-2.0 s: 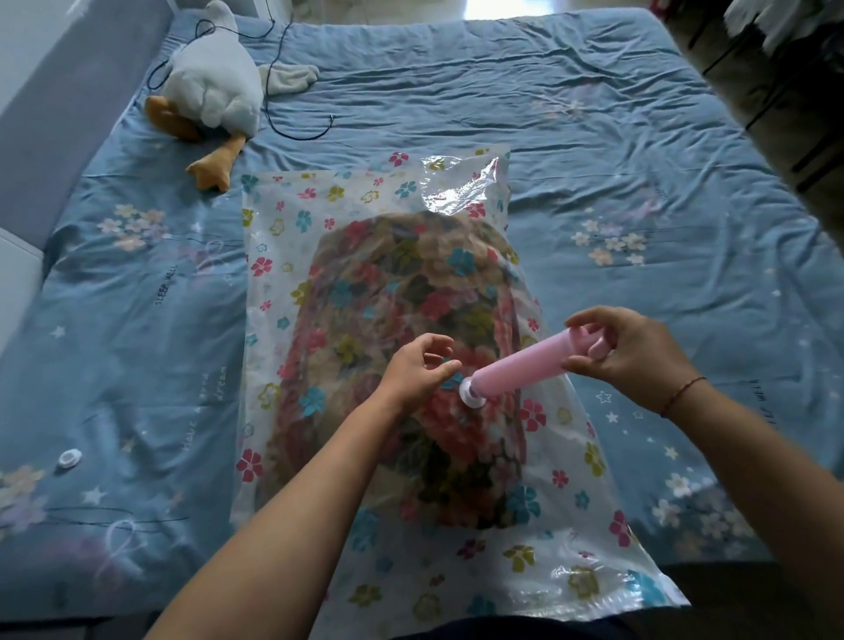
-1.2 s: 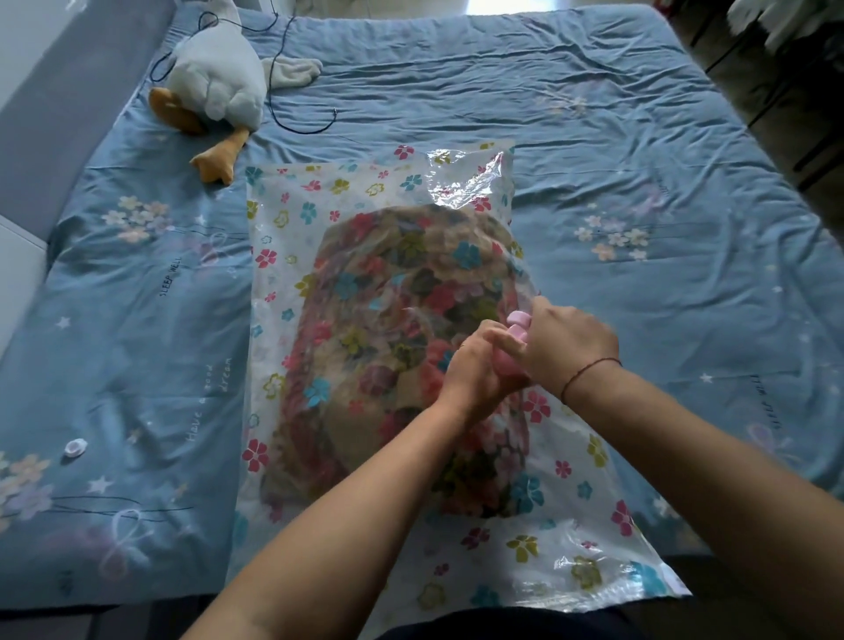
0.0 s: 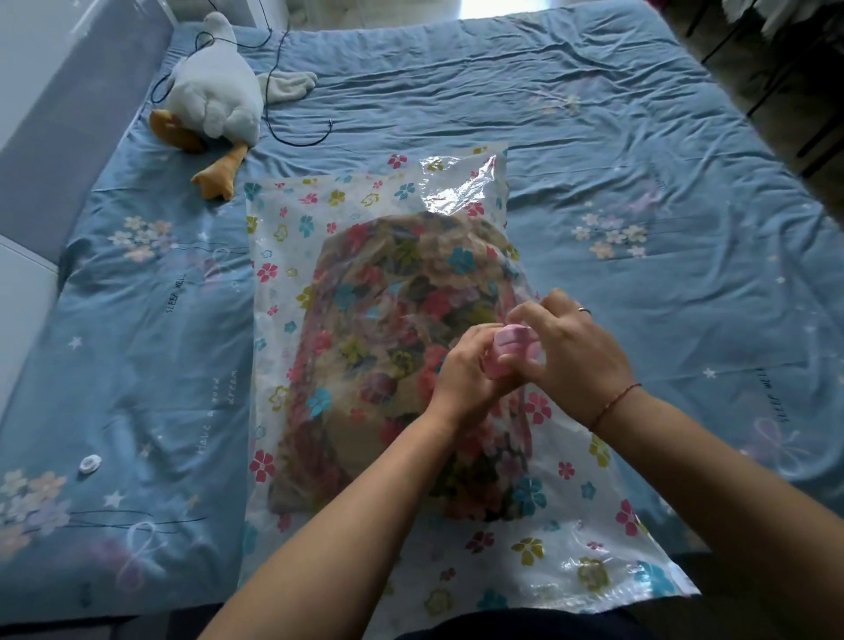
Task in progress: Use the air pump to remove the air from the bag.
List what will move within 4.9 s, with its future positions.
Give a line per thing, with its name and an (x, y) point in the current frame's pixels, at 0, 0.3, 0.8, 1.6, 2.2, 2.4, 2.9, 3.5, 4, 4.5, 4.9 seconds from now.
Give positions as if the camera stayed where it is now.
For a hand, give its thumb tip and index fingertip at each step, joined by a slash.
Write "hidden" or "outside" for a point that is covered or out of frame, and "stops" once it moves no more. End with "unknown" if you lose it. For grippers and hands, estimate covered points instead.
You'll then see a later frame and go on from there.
pink hand air pump: (508, 354) (514, 372) (524, 359) (552, 348) (509, 360) (525, 338) (523, 331) (509, 346) (517, 338) (521, 327) (513, 332)
left hand: (531, 367)/(512, 329) (543, 392)/(532, 345) (534, 381)/(520, 338) (554, 370)/(527, 329) (535, 377)/(508, 336) (531, 369)/(507, 328) (530, 362)/(510, 323) (534, 364)/(511, 326) (538, 359)/(514, 321) (533, 358)/(508, 321) (528, 363)/(504, 326)
right hand: (498, 350)/(512, 319) (512, 377)/(525, 349) (596, 268)/(580, 330) (631, 259)/(627, 327) (520, 313)/(547, 373) (604, 232)/(600, 309) (606, 204)/(587, 280) (515, 297)/(547, 350) (531, 286)/(564, 341) (554, 243)/(555, 311) (527, 269)/(550, 329)

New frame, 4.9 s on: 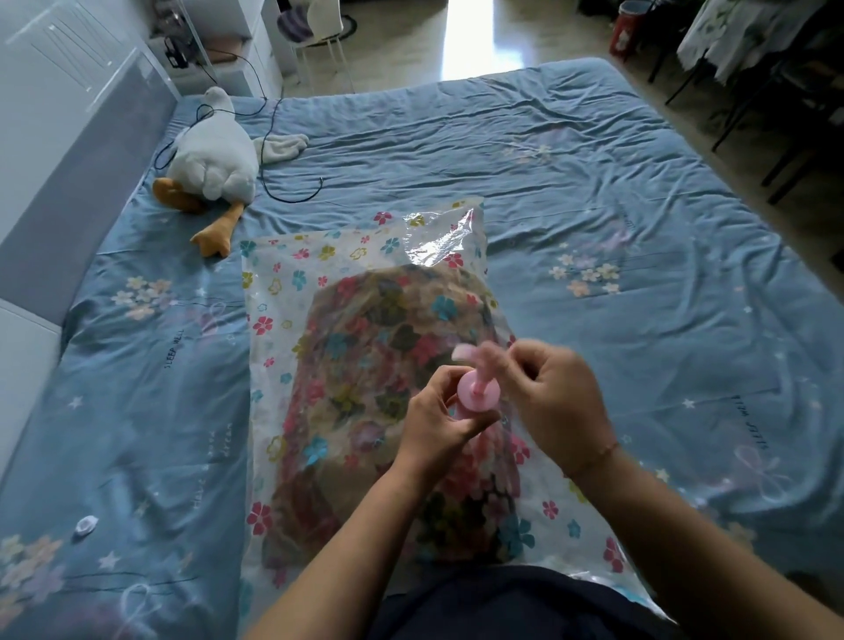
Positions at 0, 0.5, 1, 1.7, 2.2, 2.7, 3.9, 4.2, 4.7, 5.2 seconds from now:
pink hand air pump: (477, 388) (488, 386) (486, 379) (478, 390) (483, 378) (491, 371) (467, 419) (480, 396) (469, 395) (472, 392)
left hand: (497, 413)/(475, 378) (504, 412)/(483, 376) (504, 409)/(482, 373) (502, 404)/(480, 371) (503, 402)/(481, 368) (507, 402)/(485, 365) (496, 432)/(478, 390) (502, 422)/(482, 383) (498, 413)/(478, 372) (495, 411)/(475, 369)
right hand: (478, 339)/(505, 388) (519, 305)/(542, 368) (528, 264)/(541, 333) (473, 346)/(505, 388) (489, 319)/(521, 371) (542, 262)/(539, 317) (468, 392)/(507, 441) (530, 324)/(553, 398) (484, 344)/(515, 404) (480, 341)/(515, 401)

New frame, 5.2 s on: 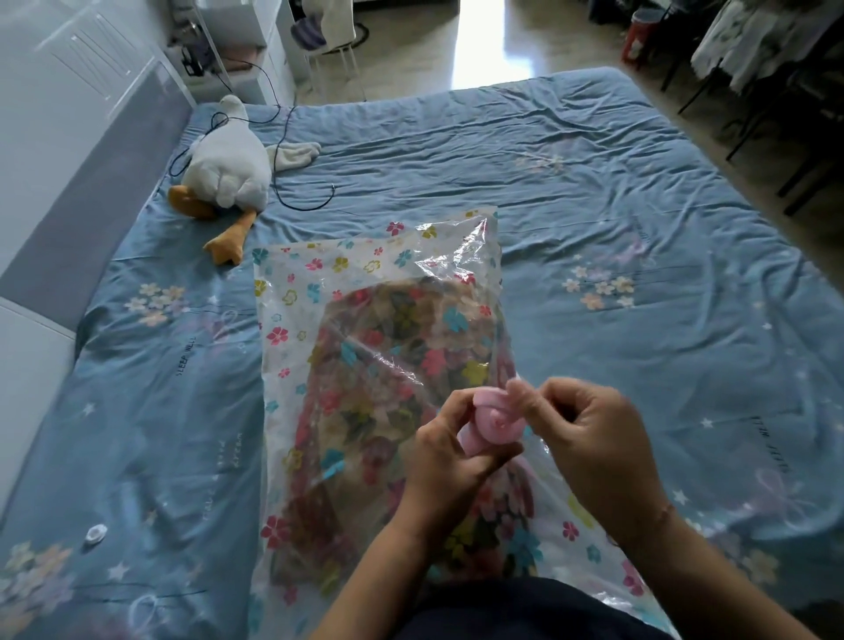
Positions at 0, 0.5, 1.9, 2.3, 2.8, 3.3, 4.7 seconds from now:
pink hand air pump: (493, 421) (509, 411) (509, 410) (505, 413) (502, 402) (496, 415) (493, 413)
right hand: (506, 373)/(541, 434) (579, 339)/(596, 411) (556, 339)/(562, 399) (557, 343)/(561, 407) (493, 384)/(490, 384) (510, 377)/(517, 426) (515, 375)/(515, 417)

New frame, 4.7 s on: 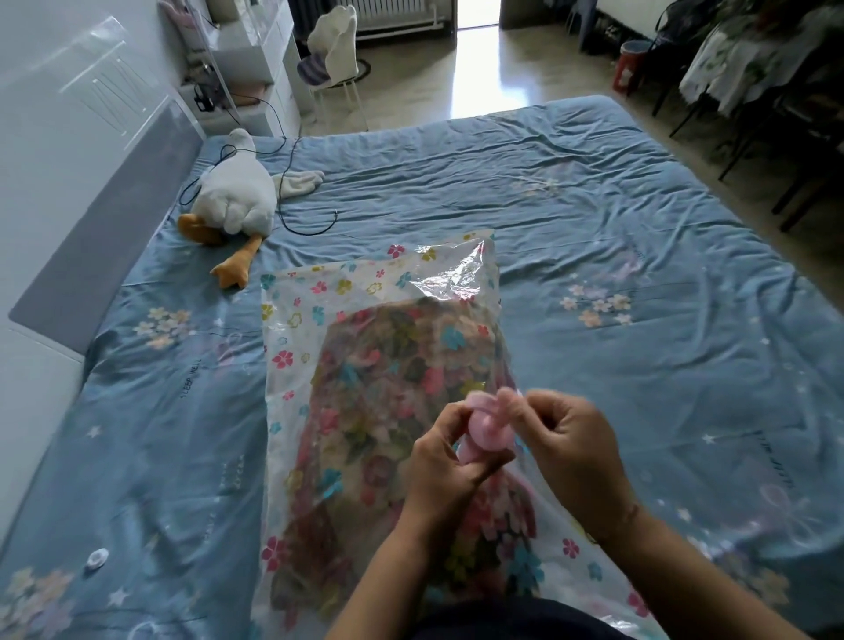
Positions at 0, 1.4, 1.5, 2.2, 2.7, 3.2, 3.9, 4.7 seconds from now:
pink hand air pump: (487, 428) (492, 421) (491, 422) (494, 413) (491, 414) (500, 413) (492, 412) (490, 422)
right hand: (502, 389)/(506, 431) (537, 340)/(526, 400) (520, 357)/(516, 406) (542, 332)/(525, 386) (542, 311)/(541, 368) (553, 329)/(540, 382) (519, 345)/(516, 401) (507, 374)/(508, 418)

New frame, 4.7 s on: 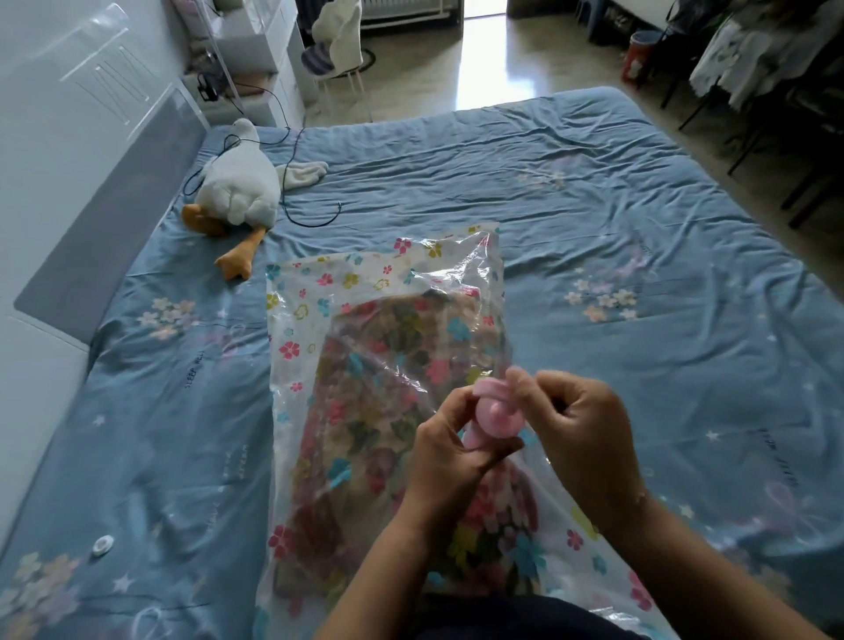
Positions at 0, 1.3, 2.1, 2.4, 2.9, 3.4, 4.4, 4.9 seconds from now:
right hand: (513, 366)/(513, 411) (513, 363)/(503, 407) (503, 377)/(495, 413) (524, 351)/(501, 393) (507, 376)/(490, 406) (502, 366)/(519, 415) (562, 292)/(545, 349) (539, 318)/(564, 382)

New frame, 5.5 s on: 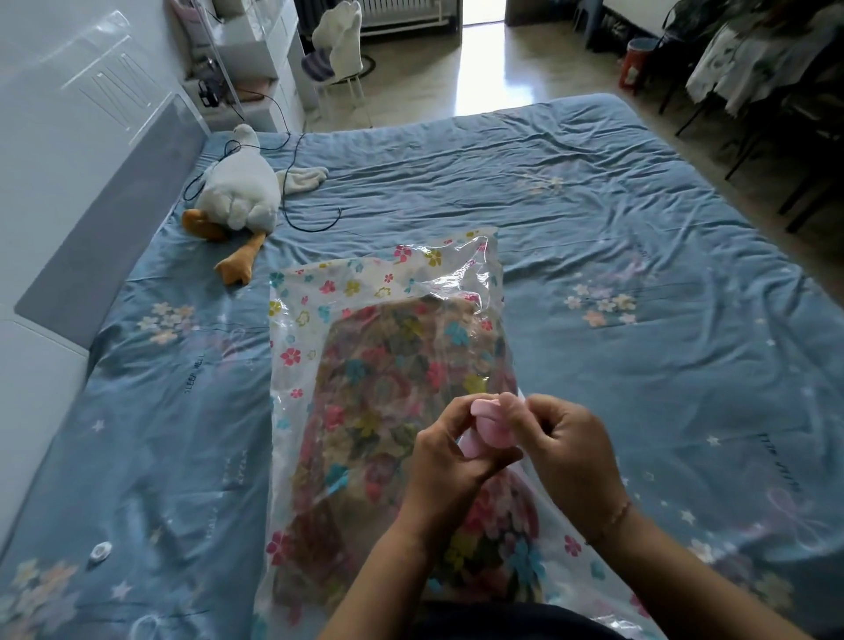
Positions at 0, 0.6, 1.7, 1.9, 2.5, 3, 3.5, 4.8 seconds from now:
pink hand air pump: (491, 428) (503, 411) (496, 426) (506, 411) (500, 421) (493, 425) (499, 419) (500, 419)
right hand: (499, 386)/(507, 431) (575, 300)/(550, 364) (505, 392)/(501, 433) (586, 303)/(556, 363) (520, 380)/(506, 422) (495, 400)/(499, 434) (511, 374)/(502, 419) (527, 359)/(529, 414)

